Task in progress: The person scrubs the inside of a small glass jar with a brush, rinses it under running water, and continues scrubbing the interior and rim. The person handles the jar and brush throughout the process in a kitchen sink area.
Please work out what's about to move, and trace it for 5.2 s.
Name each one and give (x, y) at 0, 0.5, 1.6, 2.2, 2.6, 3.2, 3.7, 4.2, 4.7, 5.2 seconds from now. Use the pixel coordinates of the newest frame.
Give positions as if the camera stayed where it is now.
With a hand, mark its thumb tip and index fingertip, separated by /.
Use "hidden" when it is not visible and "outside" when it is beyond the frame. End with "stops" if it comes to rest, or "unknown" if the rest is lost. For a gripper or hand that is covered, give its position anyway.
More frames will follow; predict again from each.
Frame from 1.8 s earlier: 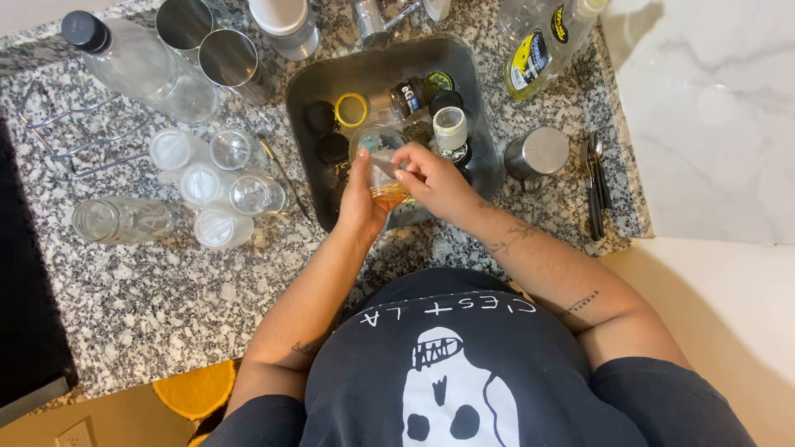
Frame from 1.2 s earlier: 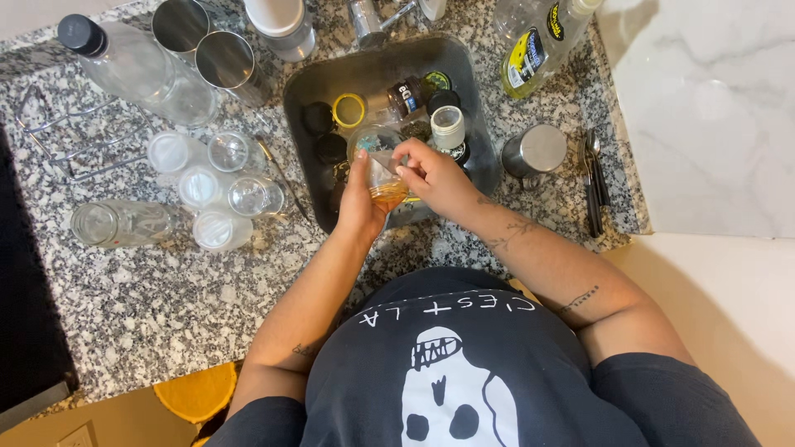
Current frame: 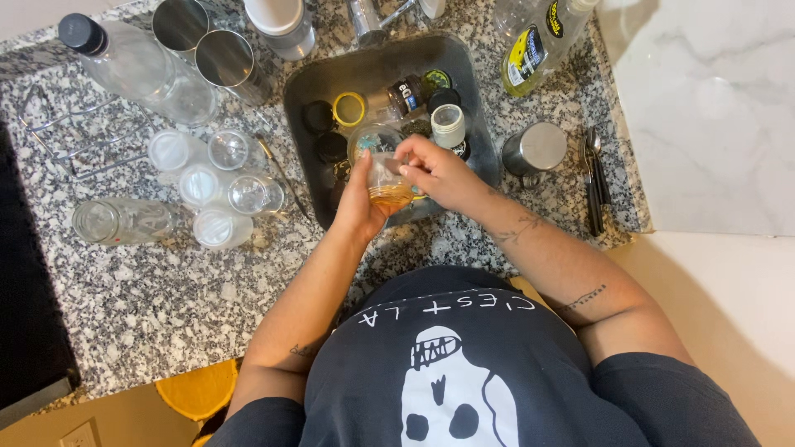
small glass jar with amber rim: (388, 180) (384, 174) (380, 176) (383, 178) (384, 181) (384, 181) (383, 181) (393, 183) (392, 185) (398, 194)
pointed kitchen knife: (397, 166) (398, 164) (392, 164) (391, 170) (392, 166) (386, 174) (385, 169) (396, 169) (412, 171) (411, 179)
left hand: (366, 152)/(391, 161) (363, 144)/(385, 152) (363, 145)/(382, 157) (364, 149)/(381, 159) (364, 153)/(379, 159) (367, 151)/(381, 161) (363, 151)/(382, 159) (370, 156)/(384, 164) (359, 170)/(378, 166) (367, 180)/(376, 174)
right hand: (405, 168)/(398, 163) (403, 166)/(401, 160) (399, 169)/(397, 160) (397, 176)/(396, 166) (398, 169)/(397, 164) (393, 178)/(391, 171) (392, 172)/(391, 165) (402, 173)/(400, 167) (422, 170)/(423, 169) (417, 177)/(420, 175)

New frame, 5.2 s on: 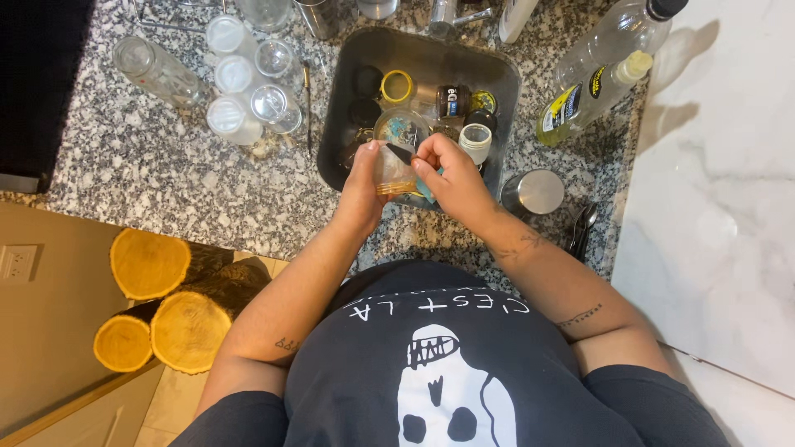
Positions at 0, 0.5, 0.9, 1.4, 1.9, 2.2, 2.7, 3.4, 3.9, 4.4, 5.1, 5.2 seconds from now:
left hand: (374, 144)/(386, 145) (376, 140)/(386, 145) (374, 140)/(384, 147) (374, 142)/(382, 150) (377, 136)/(384, 144) (378, 135)/(385, 143) (379, 133)/(387, 141) (383, 136)/(389, 145) stops
right hand: (415, 158)/(419, 159) (409, 162)/(411, 164) (405, 165)/(411, 162) (405, 166)/(412, 161) (402, 163)/(408, 160) (403, 159)/(412, 154) (400, 163)/(406, 161) (405, 162)/(414, 157) (407, 163)/(414, 158) (409, 158)/(415, 155) (425, 147)/(424, 155) (417, 150)/(421, 157)

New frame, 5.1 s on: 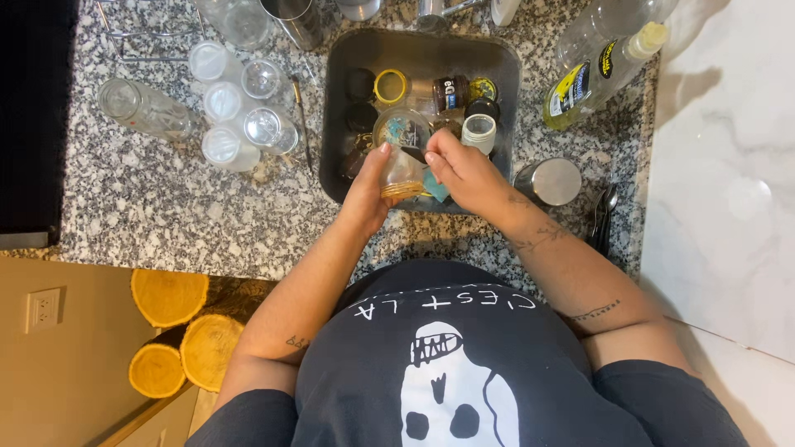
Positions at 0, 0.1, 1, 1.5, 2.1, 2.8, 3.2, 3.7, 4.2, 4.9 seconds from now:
small glass jar with amber rim: (402, 174) (403, 175) (399, 178) (401, 177) (395, 175) (392, 146) (407, 170) (401, 155) stops
pointed kitchen knife: (424, 158) (417, 162) (411, 176) (409, 177) (407, 182) (436, 178) (432, 158) (432, 152) (416, 158) (414, 166)
left hand: (386, 145)/(393, 150) (389, 145)/(397, 148) (389, 146)/(393, 150) (393, 146)/(394, 152) (383, 144)/(386, 152) (377, 156)/(357, 121) (382, 174)/(397, 144) (400, 171)/(381, 120) (410, 180)/(377, 121) (410, 176)/(380, 126)
right hand: (430, 153)/(431, 161) (423, 158)/(427, 164) (417, 177)/(421, 174) (417, 175)/(417, 173) (413, 183)/(418, 180) (414, 162)/(423, 152) (424, 166)/(423, 154) (437, 150)/(440, 161) (421, 156)/(426, 160) (420, 168)/(414, 160)

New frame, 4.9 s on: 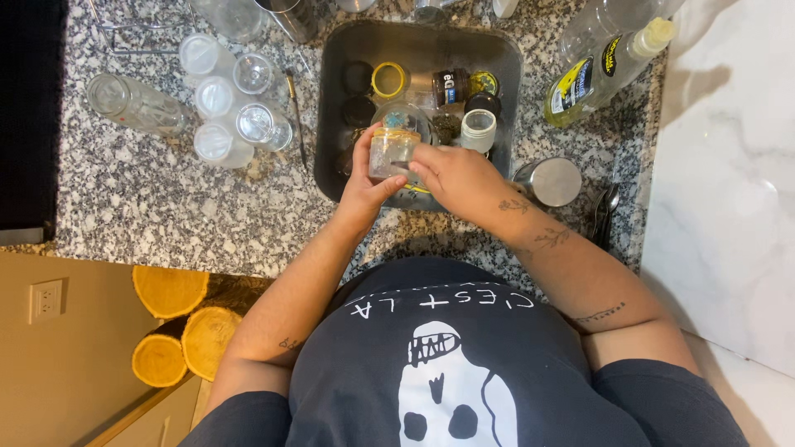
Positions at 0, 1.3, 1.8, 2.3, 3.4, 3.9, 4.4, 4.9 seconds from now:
pointed kitchen knife: (409, 165) (412, 150) (411, 155) (409, 166) (412, 142) (407, 152) (411, 148) (415, 157)
right hand: (415, 168)/(409, 159) (418, 151)/(416, 153) (418, 154)/(415, 151) (415, 165)/(408, 160) (415, 143)/(417, 139) (410, 154)/(417, 147) (416, 151)/(421, 147) (421, 159)/(425, 154)

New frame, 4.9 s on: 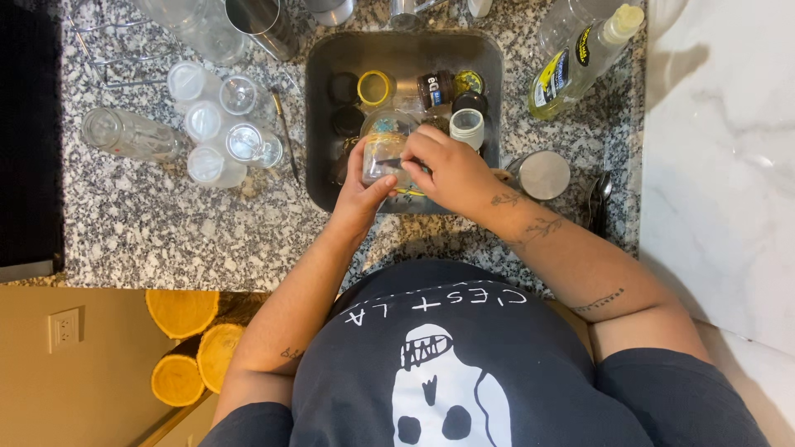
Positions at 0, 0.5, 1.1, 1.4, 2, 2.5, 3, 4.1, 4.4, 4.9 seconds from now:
left hand: (394, 175)/(367, 135) (394, 172)/(373, 137) (389, 172)/(377, 139) (387, 169)/(375, 137) (385, 169)/(375, 139) (388, 171)/(375, 141) (388, 170)/(377, 142) (354, 157)/(395, 156) (360, 159)/(394, 160) (361, 158)/(380, 152)

